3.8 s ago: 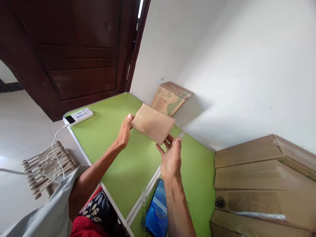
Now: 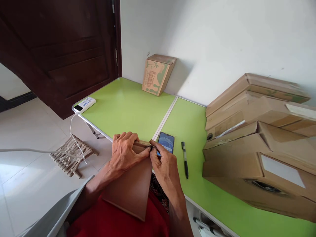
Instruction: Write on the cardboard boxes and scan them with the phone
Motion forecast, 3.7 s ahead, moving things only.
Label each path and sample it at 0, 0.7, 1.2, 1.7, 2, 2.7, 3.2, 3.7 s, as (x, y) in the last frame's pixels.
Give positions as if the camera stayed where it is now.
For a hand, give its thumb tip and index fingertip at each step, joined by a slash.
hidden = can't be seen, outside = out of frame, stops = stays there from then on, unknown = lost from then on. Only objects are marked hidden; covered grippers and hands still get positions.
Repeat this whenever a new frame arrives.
smartphone: (165, 144) (165, 144) (165, 144) (165, 144) (165, 144) (165, 144) (165, 147) (181, 157)
black and clear pen: (185, 160) (191, 153) (184, 168) (181, 164) (200, 163) (184, 153) (179, 149) hidden
left hand: (147, 147)/(137, 147) (151, 166)/(143, 139) (142, 157)/(136, 137) (142, 157)/(136, 138) (142, 157)/(136, 138) (141, 155)/(136, 138) stops
right hand: (152, 147)/(147, 142) (182, 161)/(185, 167) (157, 151)/(158, 151) (154, 152)/(155, 154) (168, 150)/(169, 152) (183, 161)/(188, 164) (157, 154)/(166, 156) (175, 170)/(174, 162)

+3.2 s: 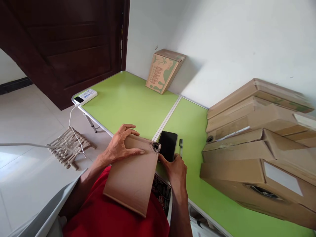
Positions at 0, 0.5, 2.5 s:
smartphone: (167, 145) (189, 160) (171, 135)
left hand: (143, 152)/(139, 135) (143, 152)/(139, 136) (140, 146)/(137, 133)
right hand: (158, 152)/(166, 155) (180, 171)/(177, 162) (168, 135)/(171, 140)

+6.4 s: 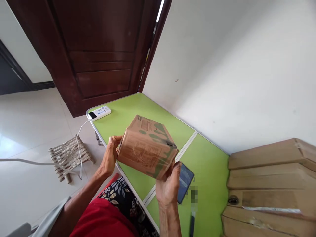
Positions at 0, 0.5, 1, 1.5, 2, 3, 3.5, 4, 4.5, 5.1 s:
green-printed coconut cardboard box: (147, 146) (163, 163) (158, 173) (147, 196) (147, 185) outside outside outside outside outside
black and clear pen: (193, 214) (193, 214) (193, 214) (193, 214) (193, 214) (193, 214) (193, 214) (193, 214) (207, 221) (235, 234)
left hand: (110, 137)/(126, 140) (121, 178)/(131, 163) (130, 147)/(133, 143) (117, 200)/(109, 149) (142, 212)/(164, 165) unknown
right hand: (180, 161)/(166, 147) (211, 183)/(182, 163) (216, 182)/(188, 169) (202, 150)/(173, 152) (187, 150)/(166, 151) (150, 188)/(158, 193) (145, 183)/(156, 193) (151, 191)/(156, 198) (188, 205)/(184, 197) (206, 219)/(207, 224)

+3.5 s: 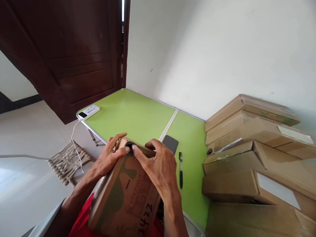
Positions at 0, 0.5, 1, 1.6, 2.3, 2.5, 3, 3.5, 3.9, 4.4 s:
black and clear pen: (181, 170) (181, 170) (187, 168) (202, 165) (146, 160) (143, 159) hidden (178, 154) (172, 158) (172, 158)
left hand: (128, 145)/(127, 134) (132, 148)/(130, 137) (135, 159)/(131, 135) (132, 164)/(130, 133) (133, 165)/(130, 133) (132, 164)/(130, 133) (131, 163)/(128, 133) (128, 158)/(127, 132) (126, 161)/(123, 133) (119, 165)/(118, 138)
right hand: (134, 145)/(145, 152) (139, 148)/(145, 154) (166, 150)/(167, 152) (185, 162)/(187, 165) (153, 154)/(150, 156) (154, 156)/(151, 159) (167, 145)/(167, 149) (181, 158)/(181, 164) (168, 152)/(178, 158) (158, 150)/(174, 152)

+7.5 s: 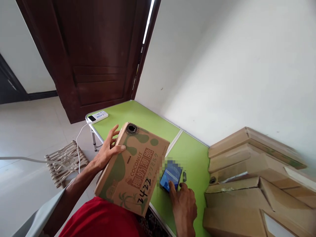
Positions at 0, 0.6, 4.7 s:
green-printed coconut cardboard box: (132, 169) (144, 131) (162, 103)
left hand: (125, 145)/(118, 124) (146, 154)/(127, 135) (133, 142)/(126, 157)
right hand: (172, 178)/(174, 182) (144, 140)/(154, 133) unknown

